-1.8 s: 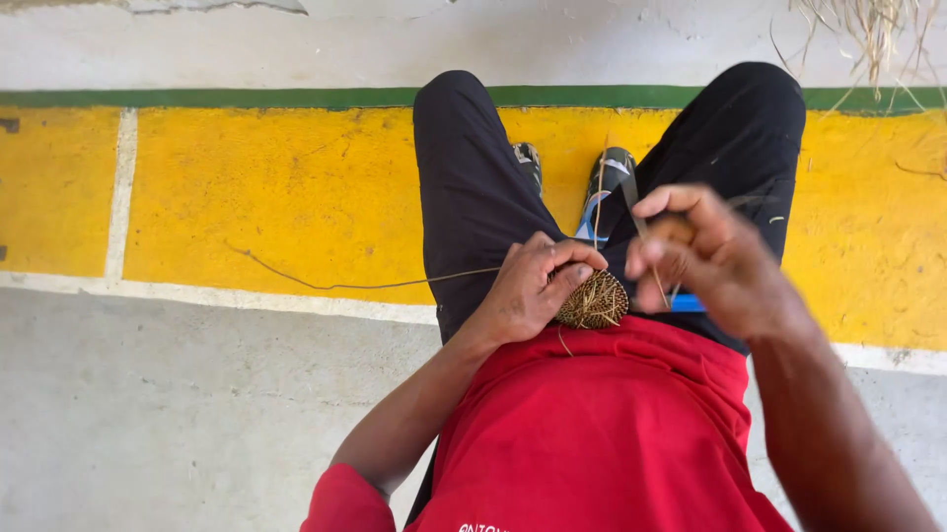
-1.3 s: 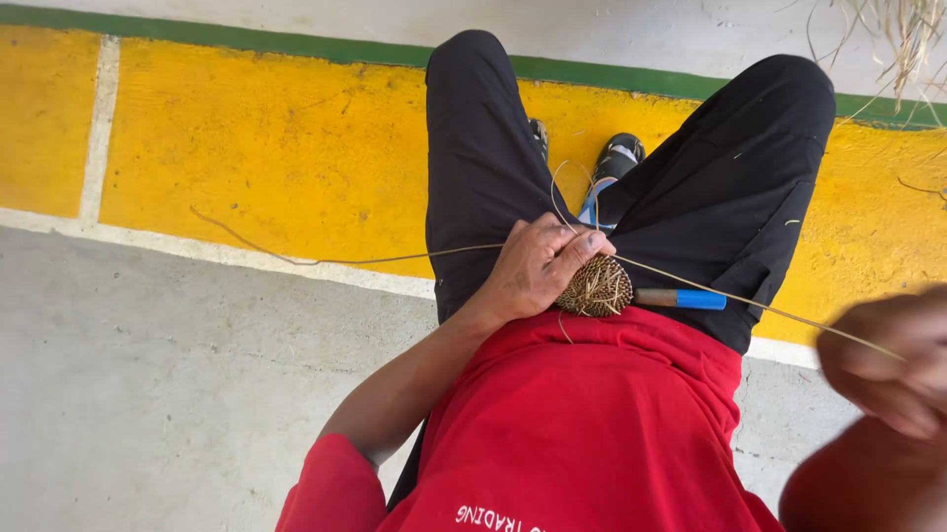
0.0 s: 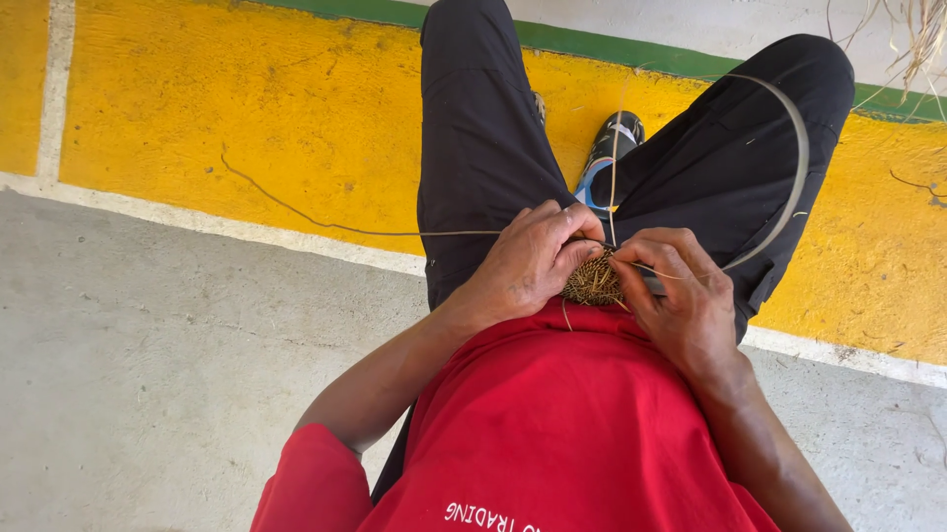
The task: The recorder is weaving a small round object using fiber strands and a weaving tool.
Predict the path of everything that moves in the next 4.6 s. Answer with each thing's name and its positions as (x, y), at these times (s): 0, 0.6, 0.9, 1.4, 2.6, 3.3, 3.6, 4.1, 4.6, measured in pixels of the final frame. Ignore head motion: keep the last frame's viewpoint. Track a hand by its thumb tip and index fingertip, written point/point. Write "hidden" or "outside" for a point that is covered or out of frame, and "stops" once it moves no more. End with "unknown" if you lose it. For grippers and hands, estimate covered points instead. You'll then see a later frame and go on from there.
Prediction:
small round woven fiber disc: (592, 278) (592, 278) (588, 280) (612, 300) (595, 284) stops
thin pale weaving strand: (792, 112) (793, 122) (789, 157) (729, 189) (676, 173) (604, 362) (621, 203) (611, 227) (611, 267)
long brown core strand: (348, 229) (351, 231) (332, 238) (364, 208) (339, 215) (387, 220) (353, 181) (359, 210) (365, 211)
left hand: (602, 249)/(597, 238) (602, 251)/(596, 242) (598, 252)/(593, 248) (593, 289)/(598, 281) (590, 266)/(596, 263) (593, 272)/(615, 264) (587, 277)/(610, 268) (591, 271)/(614, 264) (590, 264)/(606, 256)
right hand: (613, 262)/(626, 251) (612, 266)/(624, 259) (607, 271)/(617, 261) (645, 269)/(634, 256) (612, 240)/(611, 228) (631, 235)/(624, 240) (677, 97)/(692, 131) (624, 173)/(654, 205) (615, 218)/(618, 223)

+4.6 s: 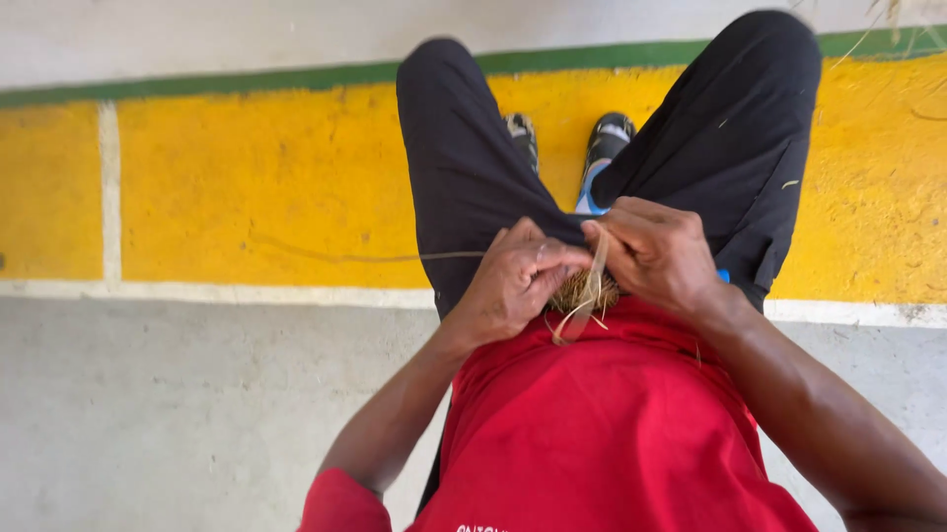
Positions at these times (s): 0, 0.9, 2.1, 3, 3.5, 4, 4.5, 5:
small round woven fiber disc: (584, 290) (586, 288) (582, 285) (582, 291) (595, 305) (601, 309) (580, 289) (579, 291)
thin pale weaving strand: (595, 273) (614, 170) (706, 101) (751, 106) (705, 160) (649, 459) (657, 346) (691, 336)
long brown core strand: (363, 259) (342, 268) (348, 276) (335, 262) (343, 246) (362, 257) (317, 249) (318, 245)
left hand: (577, 273)/(591, 263) (577, 252)/(589, 249) (583, 261)/(584, 251) (586, 262)/(583, 256) (584, 293)/(578, 282) (592, 303)/(590, 294) (573, 271)/(588, 258) (574, 274)/(590, 263)
right hand: (589, 227)/(595, 231) (644, 233)/(631, 208) (608, 270)/(609, 260) (604, 276)/(607, 266) (634, 250)/(628, 239) (623, 276)/(611, 273) (597, 243)/(588, 241) (609, 254)/(607, 240)

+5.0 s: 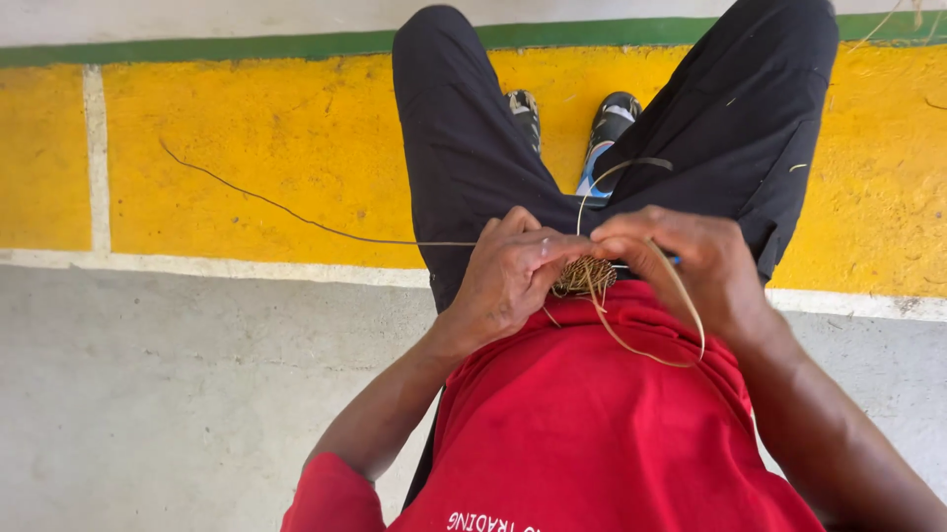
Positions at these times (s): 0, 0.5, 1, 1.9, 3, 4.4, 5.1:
thin pale weaving strand: (695, 325) (599, 179) (605, 180) (618, 126) hidden (788, 31) (782, 66)
long brown core strand: (311, 223) (362, 238) (361, 249) (327, 249) (334, 268) (340, 252) (334, 246)
left hand: (577, 258)/(594, 248) (576, 260)/(596, 248) (578, 258)/(595, 250) (582, 245)/(584, 230) (565, 212)/(596, 209) (583, 245)/(580, 233) (585, 249)/(581, 237)
right hand: (614, 239)/(613, 224) (647, 41)/(671, 79) (638, 64)/(667, 103) (672, 36)/(646, 49) unknown

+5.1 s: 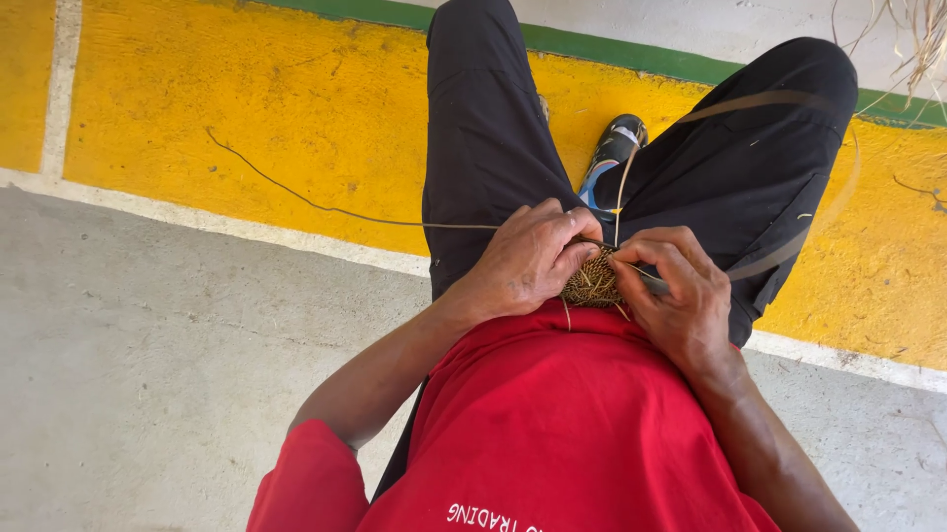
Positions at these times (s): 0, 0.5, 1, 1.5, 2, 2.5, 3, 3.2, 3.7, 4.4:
small round woven fiber disc: (590, 276) (590, 281) (594, 298) (597, 303) (604, 279) (602, 279) (610, 278) (605, 272) stops
thin pale weaving strand: (821, 103) (799, 145) (689, 390) (678, 453) (660, 269) (644, 287) (633, 164) (632, 276) (616, 198) (689, 88)
long brown core strand: (340, 210) (258, 152) (355, 208) (381, 211) (392, 229) (351, 211) (352, 182) (379, 211) (360, 192) (316, 218)
left hand: (597, 253)/(593, 240) (591, 265)/(589, 257) (579, 294)/(575, 275) (588, 298)/(592, 285) (601, 257)/(603, 255) (596, 260)/(616, 251) (602, 252)/(622, 243) (598, 249)/(618, 241) (598, 246)/(614, 238) (594, 243)/(607, 216)
right hand: (615, 259)/(624, 250) (618, 273)/(625, 260) (613, 266)/(598, 257) (636, 229)/(629, 225) (623, 232)/(623, 222) (641, 239)/(638, 226) (673, 113)/(678, 132) (628, 229)/(621, 224) (667, 117)/(675, 140) (678, 107)/(677, 118)

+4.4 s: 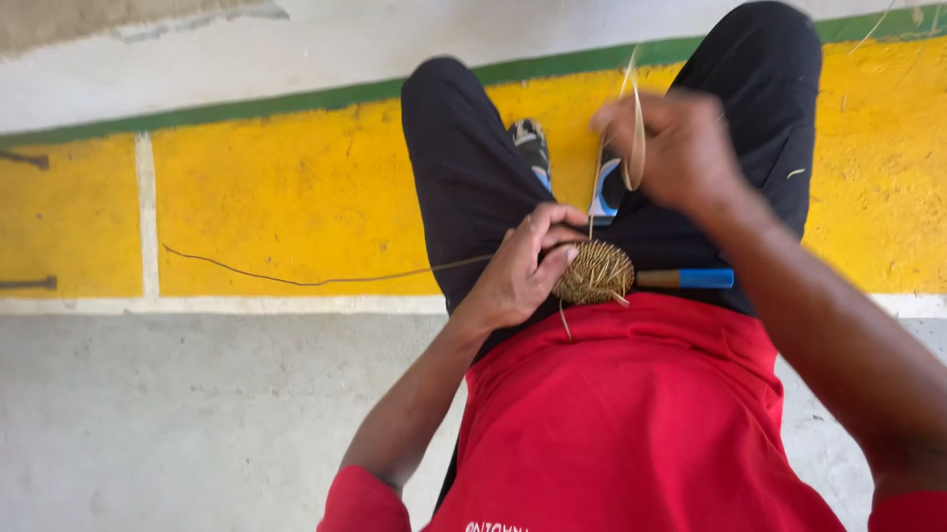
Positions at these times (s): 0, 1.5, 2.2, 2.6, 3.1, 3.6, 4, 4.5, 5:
small round woven fiber disc: (593, 273) (585, 229) (584, 222) (581, 235) (575, 240) (592, 245) (596, 246) (599, 258) (604, 257)
awl with blue and wood handle: (679, 278) (617, 273) (621, 264) (619, 265) (641, 257) (643, 281) (645, 287) (643, 291) (645, 295)
thin pale weaving strand: (621, 96) (645, 162) (648, 181) (645, 194) (683, 147) (680, 160) (696, 174) (695, 190) (715, 191)
long brown core strand: (326, 281) (352, 327) (330, 345) (315, 301) (263, 254) (301, 352) (325, 307) (303, 318) (299, 284)
left hand: (576, 252)/(584, 224) (574, 238)/(563, 229) (578, 233)/(562, 223) (580, 249)/(564, 237) (564, 250)/(543, 227) (590, 259)/(595, 231) (599, 256)/(601, 237) (600, 277)/(599, 259) (597, 270)/(600, 251)
right hand: (615, 114)/(620, 124) (610, 279)/(599, 242) (618, 265)/(594, 222) (611, 272)/(591, 240) (632, 265)/(617, 227) (625, 291)/(614, 244) (629, 295)/(617, 247) (625, 305)/(617, 259) (628, 308)/(615, 257)

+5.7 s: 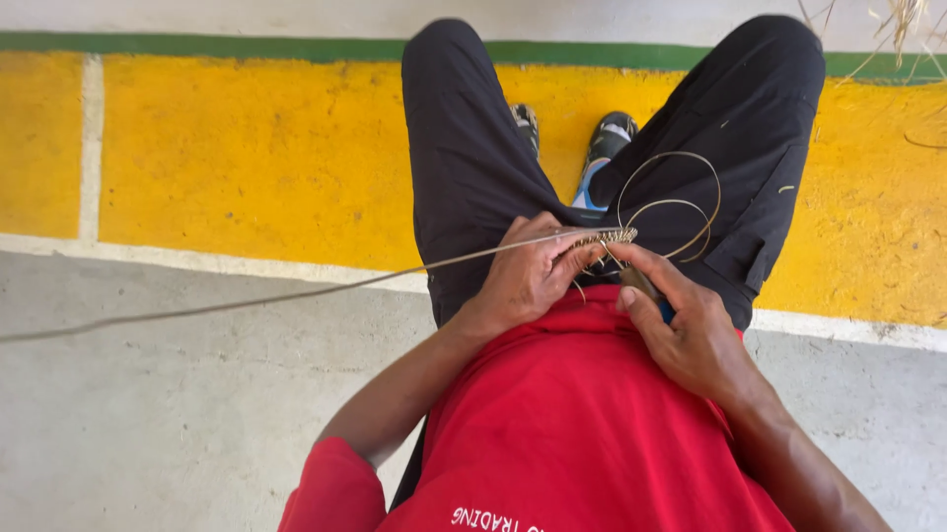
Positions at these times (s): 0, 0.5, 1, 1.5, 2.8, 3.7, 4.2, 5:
small round woven fiber disc: (598, 242) (610, 247) (613, 248) (613, 253) (621, 258) (627, 263) (614, 237) (572, 223)
awl with blue and wood handle: (639, 285) (648, 289) (651, 283) (648, 286) (659, 301) (666, 308) (672, 303) (656, 319)
thin pale weaving strand: (710, 167) (722, 176) (725, 178) (724, 181) (739, 194) (745, 202) (731, 175) (691, 158)
long brown core strand: (296, 294) (305, 225) (321, 256) (322, 152) (431, 132) (530, 126) (358, 152) (323, 87)
left hand: (603, 259)/(610, 238) (610, 272)/(615, 246) (617, 269)/(624, 245) (613, 266)/(620, 242) (615, 270)/(628, 248) (621, 277)/(635, 255) (608, 246)/(608, 221) (550, 217)/(568, 217)
right hand: (628, 296)/(621, 247) (633, 301)/(626, 254) (638, 296)/(627, 255) (639, 297)/(634, 254) (638, 310)/(633, 263) (644, 315)/(639, 266) (645, 312)/(637, 262) (630, 306)/(646, 291)

